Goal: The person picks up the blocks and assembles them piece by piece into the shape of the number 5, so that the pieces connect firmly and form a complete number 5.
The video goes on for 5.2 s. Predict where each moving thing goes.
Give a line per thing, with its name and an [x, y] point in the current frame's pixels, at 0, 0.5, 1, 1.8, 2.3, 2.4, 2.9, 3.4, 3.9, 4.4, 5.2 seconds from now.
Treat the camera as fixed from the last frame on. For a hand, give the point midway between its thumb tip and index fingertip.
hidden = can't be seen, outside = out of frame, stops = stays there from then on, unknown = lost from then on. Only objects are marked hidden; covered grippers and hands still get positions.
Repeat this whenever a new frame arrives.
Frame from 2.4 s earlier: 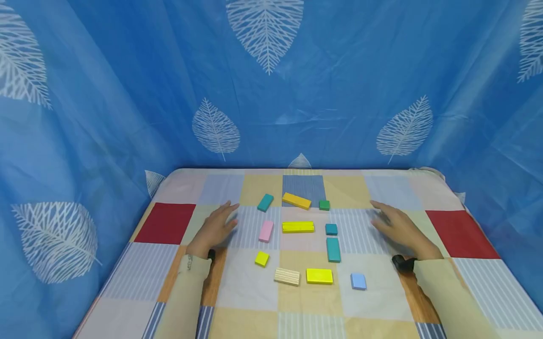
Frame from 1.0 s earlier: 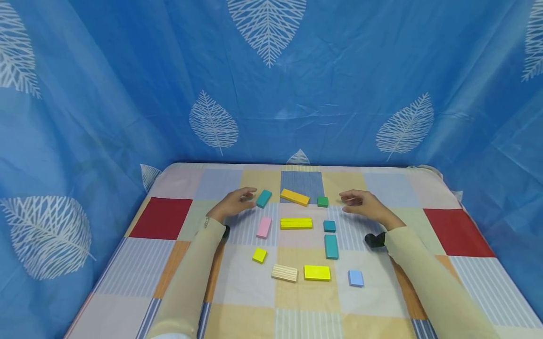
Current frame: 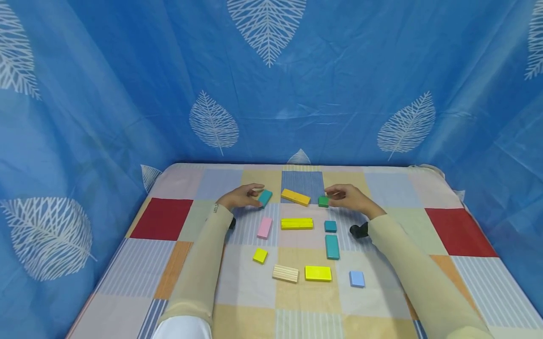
teal rectangular block: [265, 198] [264, 198] [264, 198] [264, 198] [264, 197] [264, 197] [264, 198] [264, 198] [264, 198] [267, 200] [276, 201]
left hand: [264, 196] [265, 197] [265, 198] [265, 198] [265, 198] [265, 198] [265, 198] [264, 198] [263, 198] [265, 200] [276, 202]
right hand: [329, 197] [320, 196] [312, 199] [308, 201] [310, 200] stops

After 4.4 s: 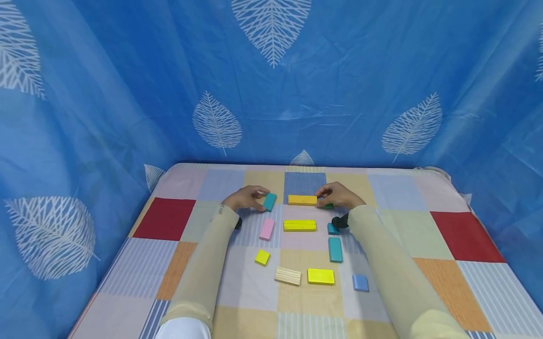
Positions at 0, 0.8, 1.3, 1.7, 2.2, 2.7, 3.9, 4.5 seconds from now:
teal rectangular block: [270, 202] [279, 203] stops
left hand: [268, 201] [279, 203] [283, 204] stops
right hand: [317, 201] [318, 201] [318, 201] [318, 201] [318, 200] [321, 195] [335, 204] [331, 203]

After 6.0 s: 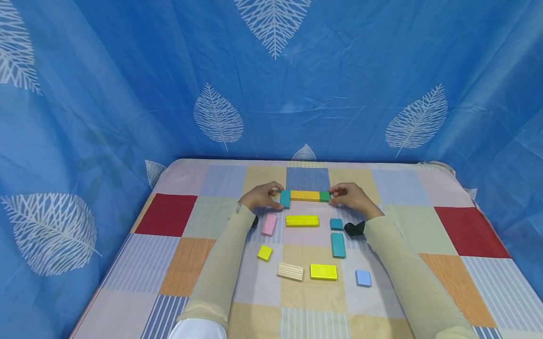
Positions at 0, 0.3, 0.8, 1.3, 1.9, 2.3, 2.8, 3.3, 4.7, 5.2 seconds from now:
pink rectangular block: [270, 224] [270, 224] [270, 224] [270, 224] [270, 224] [270, 224] [269, 223] [272, 223] [281, 216] [282, 216]
left hand: [285, 200] [285, 198] [280, 196] [276, 201] [270, 213] [268, 222] [266, 224] [270, 223] [279, 218] [279, 218]
right hand: [332, 197] [332, 197] [333, 197] [331, 202] [322, 213] [318, 218] [318, 220] [320, 220] stops

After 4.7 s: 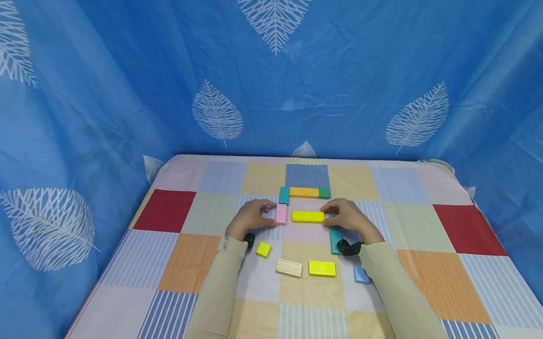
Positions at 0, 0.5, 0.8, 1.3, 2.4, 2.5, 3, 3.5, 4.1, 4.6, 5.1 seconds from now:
right hand: [324, 218] [324, 218] [323, 219] [321, 217] [319, 219] [319, 219] [319, 220] [318, 220] [321, 216] [339, 218] [344, 223]

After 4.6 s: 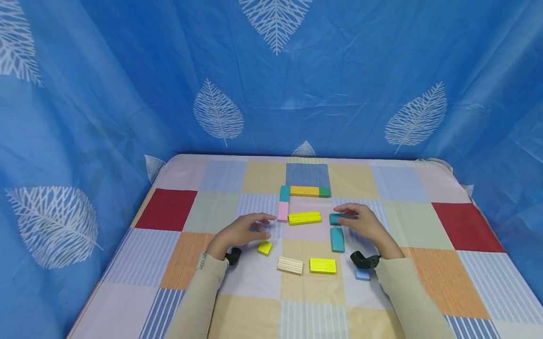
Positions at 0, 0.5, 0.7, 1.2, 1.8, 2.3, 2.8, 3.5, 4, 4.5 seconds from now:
left hand: [275, 230] [267, 247] [266, 248] stops
right hand: [339, 216] [344, 221] [343, 221] [340, 222] [336, 222] [335, 222] [335, 222] [340, 222] [346, 235] [346, 243]

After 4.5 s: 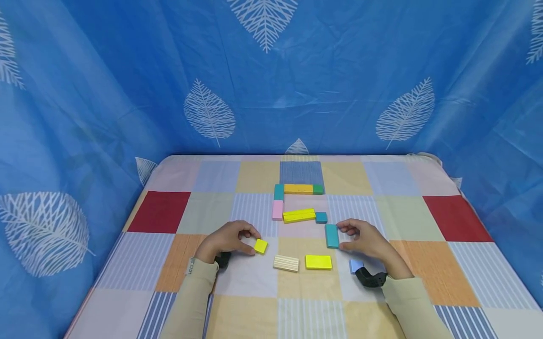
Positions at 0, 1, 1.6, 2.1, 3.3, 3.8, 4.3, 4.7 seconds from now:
teal rectangular block: [332, 235] [327, 234] [324, 233] [323, 232] stops
right hand: [340, 239] [335, 237] [332, 236] [331, 236] [331, 241] [323, 255] [319, 266] [319, 261]

